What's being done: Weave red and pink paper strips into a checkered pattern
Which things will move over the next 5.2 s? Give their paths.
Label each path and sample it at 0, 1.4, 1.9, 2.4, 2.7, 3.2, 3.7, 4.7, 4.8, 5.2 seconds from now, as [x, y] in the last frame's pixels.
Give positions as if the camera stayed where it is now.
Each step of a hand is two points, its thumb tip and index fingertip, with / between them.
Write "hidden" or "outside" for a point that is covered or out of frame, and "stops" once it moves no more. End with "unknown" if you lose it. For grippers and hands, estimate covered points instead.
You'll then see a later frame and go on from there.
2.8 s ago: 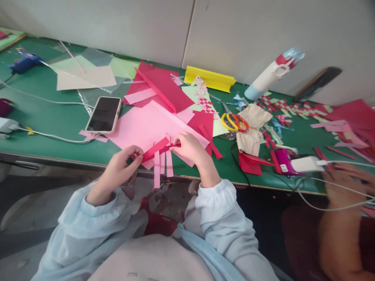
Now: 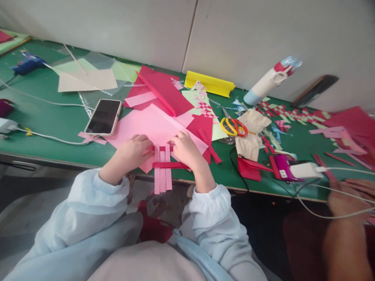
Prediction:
left hand: [152, 150]/[153, 150] [147, 156]/[151, 154] [146, 168]/[156, 168] [136, 171]/[149, 175] [137, 171]/[150, 174] [143, 170]/[155, 172] [148, 169]/[158, 169] [155, 163]/[159, 161] stops
right hand: [176, 144]/[166, 143] [174, 166]/[174, 161] [173, 165]/[174, 162] [173, 164]/[173, 162] [174, 164]/[174, 161] [173, 164]/[173, 162] [174, 166]/[175, 163] [177, 166]/[178, 160] [176, 166]/[178, 161] [174, 165]/[179, 165]

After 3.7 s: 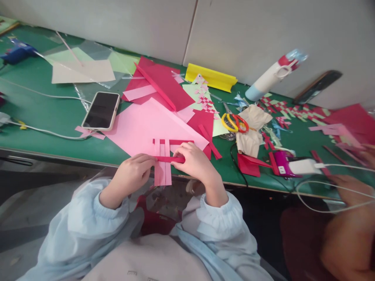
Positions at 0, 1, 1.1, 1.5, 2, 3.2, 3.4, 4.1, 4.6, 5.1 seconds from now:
folded red paper strip: [169, 159] [173, 159] [173, 159] [169, 159] [172, 159] [166, 140] [160, 139] [161, 138] [161, 138] [176, 154]
left hand: [148, 165]/[158, 165] [155, 159]/[159, 157] [156, 159]/[160, 155] [157, 160]/[159, 157] [158, 160]/[159, 157] [162, 159]/[159, 158] [161, 159]/[158, 160] stops
right hand: [173, 161]/[175, 159] [177, 162]/[178, 155] [176, 162]/[178, 156] [174, 161]/[179, 160] [180, 160]/[185, 154] [170, 168]/[169, 162] [166, 184]/[169, 175] [166, 173]/[167, 176] [178, 146]/[178, 149] [175, 137]/[176, 139]

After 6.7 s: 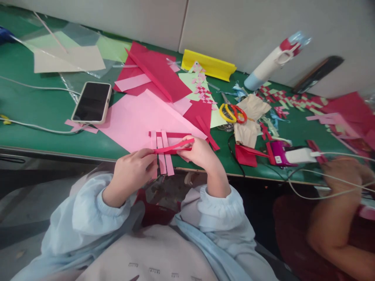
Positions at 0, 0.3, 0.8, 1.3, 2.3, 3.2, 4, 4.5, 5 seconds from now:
folded red paper strip: [173, 148] [171, 147] [170, 147] [171, 147] [171, 146] [172, 150] [172, 152] [163, 153] [164, 153]
left hand: [152, 160]/[154, 160] [157, 167]/[161, 166] [167, 178]/[171, 173] [164, 175]/[169, 173] [160, 177]/[167, 174] [154, 166]/[157, 163] stops
right hand: [180, 152]/[179, 148] [179, 151]/[180, 147] [178, 148]/[179, 142] [178, 148]/[180, 142] [178, 144]/[180, 138] [182, 149]/[182, 145] [193, 141]/[191, 139] [165, 146]/[161, 149] [168, 147]/[163, 151]

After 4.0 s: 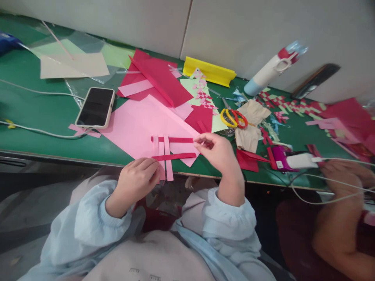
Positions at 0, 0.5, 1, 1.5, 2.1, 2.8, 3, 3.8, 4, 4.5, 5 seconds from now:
folded red paper strip: [174, 156] [165, 157] [166, 158] [163, 158] [166, 158] [168, 157] [169, 157] [172, 157] [159, 159] [165, 159] [168, 158]
right hand: [195, 146]/[193, 143] [167, 150]/[163, 153] [170, 152]/[165, 155] [162, 151]/[165, 157] [160, 142]/[163, 148] [162, 145]/[169, 133] [162, 145]/[168, 134] [163, 148]/[170, 142] [164, 156]/[169, 152] [166, 168]/[171, 164] [170, 165]/[176, 165]

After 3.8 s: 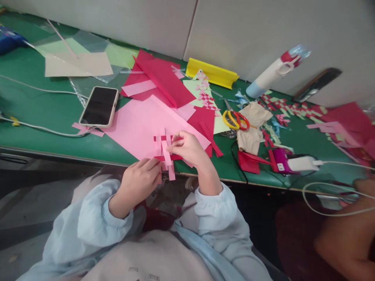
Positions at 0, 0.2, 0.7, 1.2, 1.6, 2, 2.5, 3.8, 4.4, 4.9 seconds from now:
pink and red paper weave: [165, 155] [165, 157] [165, 161] stops
folded red paper strip: [174, 157] [162, 159] [167, 159] [171, 158] [172, 158] [172, 157] [170, 151] [167, 154] [169, 151] [168, 148]
left hand: [159, 169]/[161, 167] [156, 168]/[162, 165] [157, 168]/[161, 164] [156, 168]/[161, 165] [156, 179]/[151, 190] [169, 178]/[171, 186] [173, 178]/[177, 183] [167, 171]/[174, 176] [175, 180]/[178, 185] [168, 177]/[180, 189]
right hand: [165, 148]/[172, 142] [166, 156]/[171, 152] [168, 168]/[173, 164] [172, 165]/[179, 165] [176, 159]/[173, 153] [176, 158]/[173, 153] [174, 151]/[174, 150] [166, 148]/[167, 145] [172, 153]/[173, 150] [171, 149]/[172, 147]

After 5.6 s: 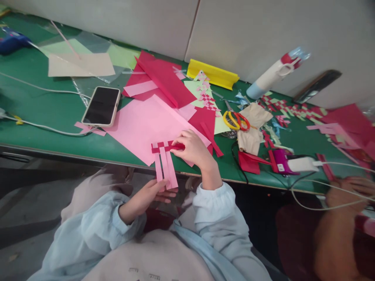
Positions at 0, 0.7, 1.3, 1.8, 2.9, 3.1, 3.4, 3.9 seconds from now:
folded red paper strip: [169, 148] [170, 148] [179, 148] [179, 148] [179, 148] [179, 148] [175, 149] [175, 149]
folded red paper strip: [212, 140] [212, 140] [207, 132] [210, 130] [168, 166] [181, 153] [190, 139] [193, 137]
left hand: [170, 179]/[175, 186] [171, 180]/[175, 187] [152, 168]/[150, 182] [167, 149]/[162, 158] [154, 165]/[157, 153] [148, 146]/[149, 139] [159, 152]/[157, 141] [156, 151]/[159, 136]
right hand: [172, 149]/[173, 147] [174, 146]/[176, 144] [209, 139]/[212, 139] [211, 138]/[212, 141] [175, 170]/[178, 169] [184, 155]/[187, 154] [199, 145]/[198, 145] [201, 145]/[201, 145]

